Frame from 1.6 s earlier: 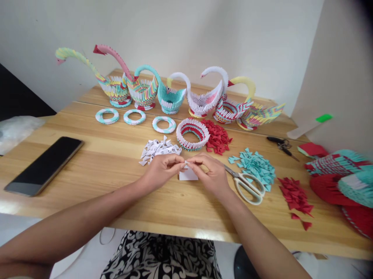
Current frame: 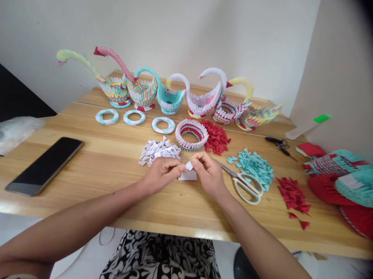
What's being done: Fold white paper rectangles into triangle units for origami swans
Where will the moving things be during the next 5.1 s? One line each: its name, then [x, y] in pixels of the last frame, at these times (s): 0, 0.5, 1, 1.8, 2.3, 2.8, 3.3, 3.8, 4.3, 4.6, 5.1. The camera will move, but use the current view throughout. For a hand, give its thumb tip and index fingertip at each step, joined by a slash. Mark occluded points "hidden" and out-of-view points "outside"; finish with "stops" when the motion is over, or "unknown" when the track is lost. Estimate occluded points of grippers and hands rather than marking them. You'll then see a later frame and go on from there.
small folded white paper piece: [189, 166] [188, 166] [185, 164] [187, 163] [188, 165] [185, 157] [184, 158] stops
left hand: [185, 167]/[182, 177] [186, 167]/[182, 174] [187, 167]/[176, 177] [185, 167]/[180, 179] [188, 166]/[189, 168] [184, 160]/[183, 159] [184, 160]/[183, 167] [181, 159]/[179, 169] unknown
right hand: [192, 159]/[192, 164] [190, 162]/[189, 166] [187, 165]/[185, 158] [189, 163]/[188, 164] [192, 163]/[190, 161] [194, 163]/[184, 153] [194, 164]/[185, 166] [191, 162]/[186, 163] [190, 160]/[190, 161] [190, 160]/[190, 161] [186, 162]/[186, 153]

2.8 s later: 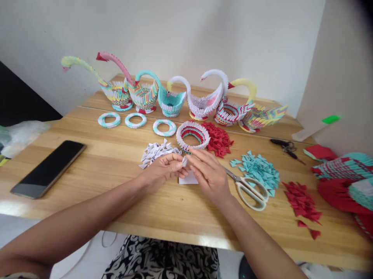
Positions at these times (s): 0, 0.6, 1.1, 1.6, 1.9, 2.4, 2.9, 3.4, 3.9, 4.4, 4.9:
left hand: [184, 165]/[184, 163] [185, 164]/[183, 170] [182, 163]/[179, 173] unknown
right hand: [194, 167]/[184, 157] [194, 168]/[185, 170] [191, 165]/[186, 166] [190, 163]/[191, 165] [191, 164]/[191, 164] [187, 166]/[187, 157] [189, 165]/[188, 165] [189, 165]/[189, 164] [189, 164]/[189, 162] [183, 170]/[184, 170] [187, 167]/[187, 168]

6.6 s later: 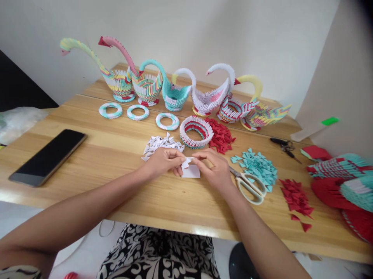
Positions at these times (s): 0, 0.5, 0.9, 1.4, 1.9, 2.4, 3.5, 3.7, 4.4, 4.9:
right hand: [195, 159]/[192, 159] [193, 161]/[191, 163] [196, 163]/[185, 161] [194, 164]/[185, 161] [191, 163]/[190, 166] [192, 161]/[193, 168] [193, 160]/[195, 163] [193, 160]/[195, 164] [192, 160]/[192, 158] [193, 159]/[196, 163]

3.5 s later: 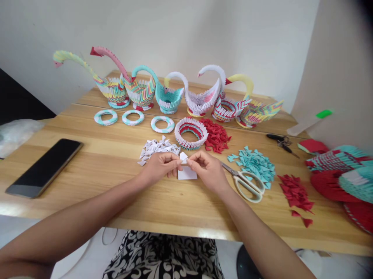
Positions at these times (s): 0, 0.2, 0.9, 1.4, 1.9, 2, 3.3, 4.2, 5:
small folded white paper piece: [184, 158] [184, 158] [183, 159] [184, 160] [184, 164] [183, 164] [184, 165] [184, 168] [186, 158]
right hand: [188, 161]/[191, 164] [188, 162]/[191, 165] [187, 161]/[188, 160] [188, 160]/[191, 165] [190, 161]/[185, 161] [190, 161]/[185, 162] [191, 161]/[184, 155] [187, 164]/[186, 166] [187, 162]/[190, 166]

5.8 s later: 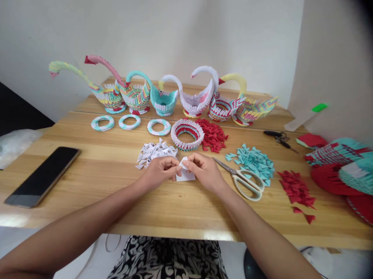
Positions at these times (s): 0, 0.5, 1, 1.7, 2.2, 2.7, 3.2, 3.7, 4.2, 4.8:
small folded white paper piece: [183, 164] [183, 164] [185, 163] [182, 165] [180, 164] [179, 163] [180, 164] [177, 163] [177, 169] [181, 164]
left hand: [183, 168]/[181, 172] [183, 169]/[178, 173] [182, 169]/[180, 174] [182, 156]/[182, 168] [185, 164]/[179, 169] [182, 160]/[178, 168] [182, 164]/[178, 170] [180, 160]/[174, 169] [182, 165]/[176, 173] [178, 167]/[181, 170]
right hand: [184, 162]/[188, 168] [185, 163]/[187, 169] [183, 164]/[185, 166] [188, 162]/[184, 164] [185, 163]/[186, 170] [186, 162]/[185, 167] [183, 165]/[184, 167] [190, 160]/[187, 159] [185, 169]/[181, 173] [184, 164]/[185, 166]

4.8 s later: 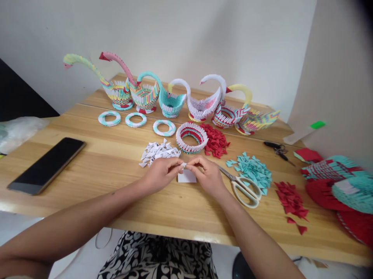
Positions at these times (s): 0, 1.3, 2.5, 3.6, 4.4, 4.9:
right hand: [187, 165]/[188, 168] [190, 164]/[189, 167] [192, 162]/[194, 171] [188, 166]/[188, 173] [187, 169]/[182, 161] [187, 169]/[183, 162]

